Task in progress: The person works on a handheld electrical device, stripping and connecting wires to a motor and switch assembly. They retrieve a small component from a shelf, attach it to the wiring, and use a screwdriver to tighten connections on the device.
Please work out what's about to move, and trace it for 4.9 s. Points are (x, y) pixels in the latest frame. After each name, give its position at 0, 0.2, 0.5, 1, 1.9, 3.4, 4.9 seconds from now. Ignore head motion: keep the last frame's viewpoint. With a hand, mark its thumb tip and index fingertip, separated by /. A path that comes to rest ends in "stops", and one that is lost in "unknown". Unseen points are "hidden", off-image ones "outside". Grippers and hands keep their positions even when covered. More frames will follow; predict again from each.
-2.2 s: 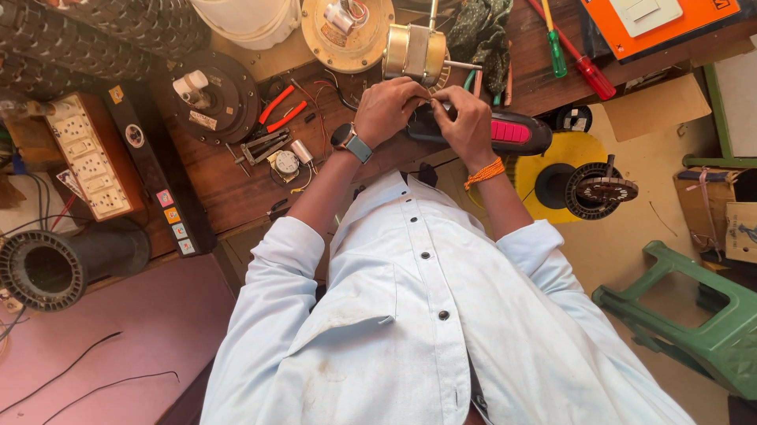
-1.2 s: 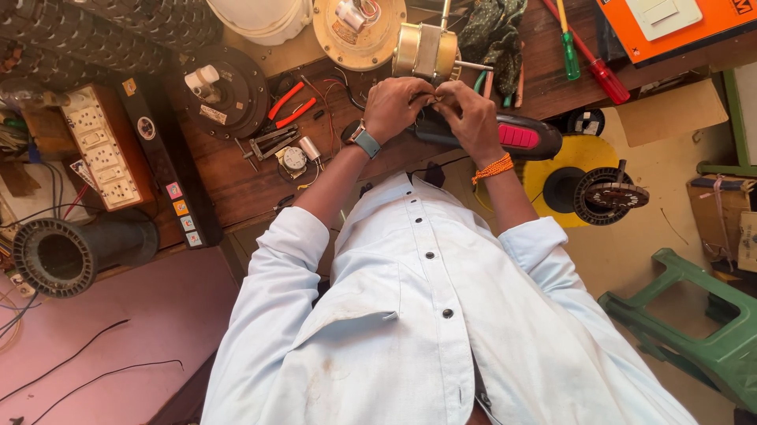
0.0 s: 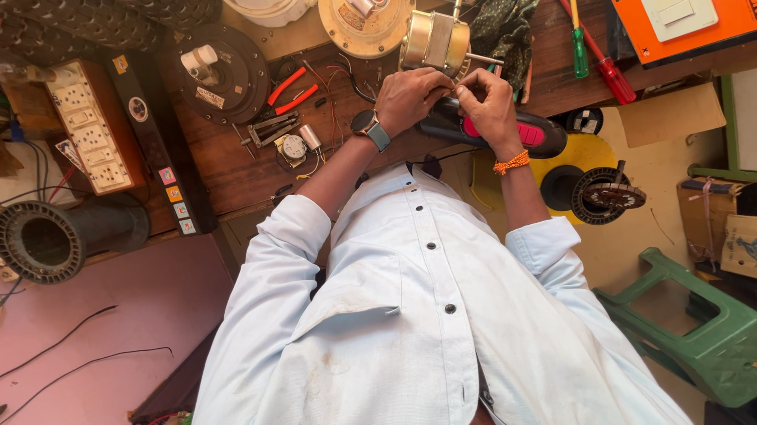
thin motor lead wires: (454, 87) (452, 91) (451, 92) (450, 89) (455, 90) (440, 104) (442, 94)
left hand: (447, 91)/(447, 86) (446, 91)/(447, 84) (443, 92)/(446, 84) (443, 89)/(445, 84) (445, 94)/(452, 85) (404, 131)/(409, 137) (426, 126)/(429, 124)
right hand: (459, 88)/(460, 92) (458, 89)/(457, 94) (459, 84)/(453, 89) (451, 89)/(455, 86) (461, 88)/(459, 94) (448, 152)/(448, 148) (446, 114)/(455, 80)

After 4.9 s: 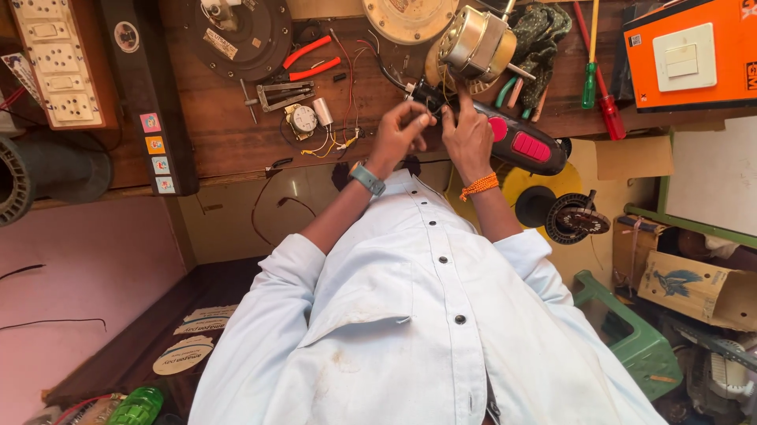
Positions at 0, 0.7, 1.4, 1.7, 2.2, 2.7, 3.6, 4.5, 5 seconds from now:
thin motor lead wires: (446, 90) (451, 90) (469, 87) (468, 90) (460, 92) (456, 90) (458, 90) (459, 86) (451, 78)
left hand: (425, 118)/(428, 117) (427, 107)/(433, 105) (464, 84)/(467, 77) (458, 87)/(470, 80) (454, 89)/(459, 85) (453, 80)/(456, 79) (453, 86)/(455, 85) (453, 87)/(452, 89) (448, 67)/(448, 68)
right hand: (446, 110)/(461, 79) (470, 103)/(471, 99) (474, 94)/(478, 84) (474, 93)/(478, 87) (472, 88)/(465, 94) (461, 95)/(479, 73) (462, 95)/(473, 83) (462, 87)/(469, 81) (492, 95)/(472, 124)

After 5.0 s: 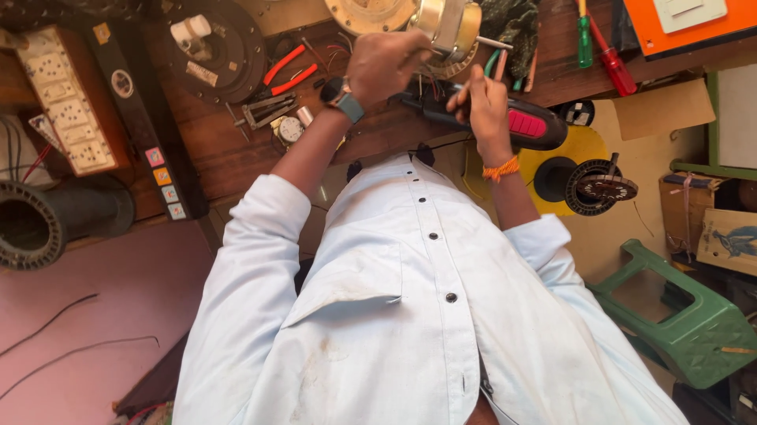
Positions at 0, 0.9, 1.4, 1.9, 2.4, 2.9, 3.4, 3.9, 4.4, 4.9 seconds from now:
black fan switch housing with pink buttons: (497, 118) (497, 118) (456, 123) (441, 121) stops
thin motor lead wires: (431, 59) (409, 69) (409, 66) (406, 58) (399, 68) stops
left hand: (427, 49)/(427, 49) (394, 55)/(397, 51) (403, 35)/(405, 33) (395, 34)/(392, 31) (386, 81)/(382, 81) (400, 80)/(397, 77) (387, 81)/(378, 87) (392, 82)/(386, 84) (390, 83)/(384, 85) (381, 85)/(389, 77)
right hand: (479, 68)/(465, 101) (469, 104)/(462, 109) (440, 146)/(433, 94) (467, 90)/(461, 86) (432, 88)/(431, 92) (434, 85)/(430, 94) (444, 79)/(434, 90) (422, 96)/(423, 100) (438, 89)/(434, 98) (456, 70)/(454, 73)

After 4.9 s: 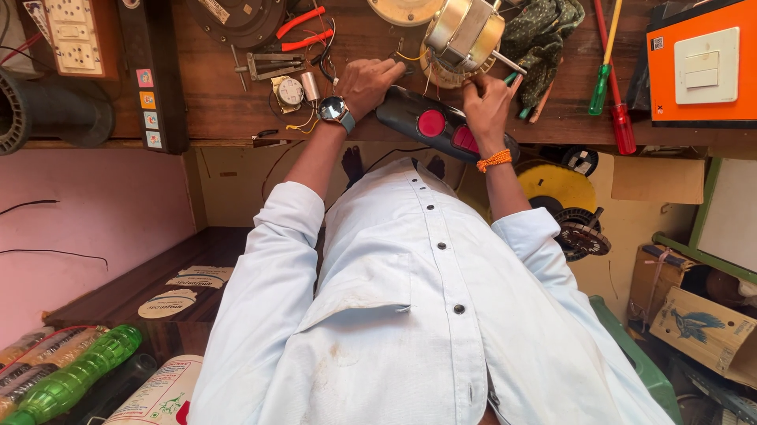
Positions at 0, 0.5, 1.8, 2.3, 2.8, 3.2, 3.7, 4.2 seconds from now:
red test lead with orange plug: (267, 179) (267, 179) (267, 179) (267, 179) (267, 179) (267, 179) (271, 205) (266, 206)
left hand: (393, 72)/(403, 67) (394, 71)/(384, 69) (267, 240)/(266, 241) (244, 280)/(245, 279) (266, 216)/(269, 212) (286, 191)/(289, 191) (306, 167)/(299, 180) (295, 171)/(292, 179)
right hand: (470, 80)/(468, 82) (465, 75)/(457, 83) (448, 188)/(442, 196) (457, 155)/(455, 166) (429, 190)/(432, 195) (471, 182)/(468, 181) (468, 177)/(466, 174) (447, 156)/(445, 153)

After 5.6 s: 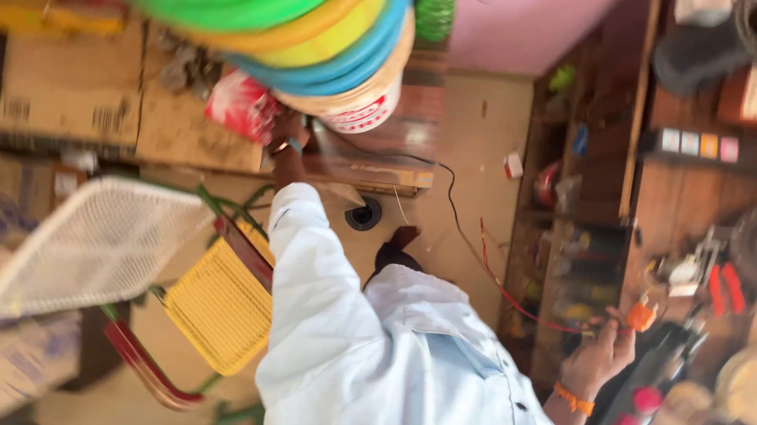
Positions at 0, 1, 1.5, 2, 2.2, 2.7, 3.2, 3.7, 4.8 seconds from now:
red test lead with orange plug: (520, 309) outside outside outside outside outside hidden hidden outside
left hand: (310, 123)/(306, 103) (513, 409)/(521, 414) (479, 250)/(474, 237) (498, 161)/(503, 174) (516, 168)/(523, 174) (533, 272)/(530, 279) (631, 257)/(632, 265) (622, 242)/(626, 249) (629, 86)/(631, 93)
right hand: (611, 318)/(609, 310) outside unknown

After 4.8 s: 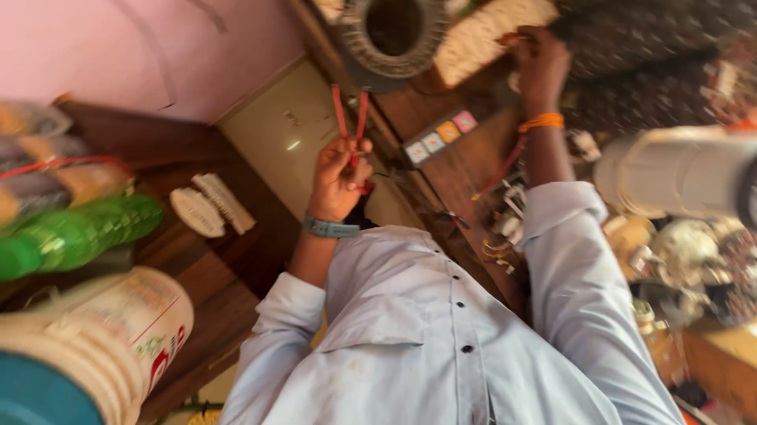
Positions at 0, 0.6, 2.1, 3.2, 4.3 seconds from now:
red test lead with orange plug: (479, 195) (466, 192) (468, 181) (518, 226) (456, 274)
left hand: (342, 150)/(350, 148) (351, 150)/(366, 159) (353, 148)/(370, 161) (498, 293)/(486, 293) (523, 256)/(519, 251)
right hand: (517, 33)/(520, 20) (507, 76)/(502, 49) (486, 28)/(495, 17) (483, 295)/(486, 276) (529, 349)/(528, 347)

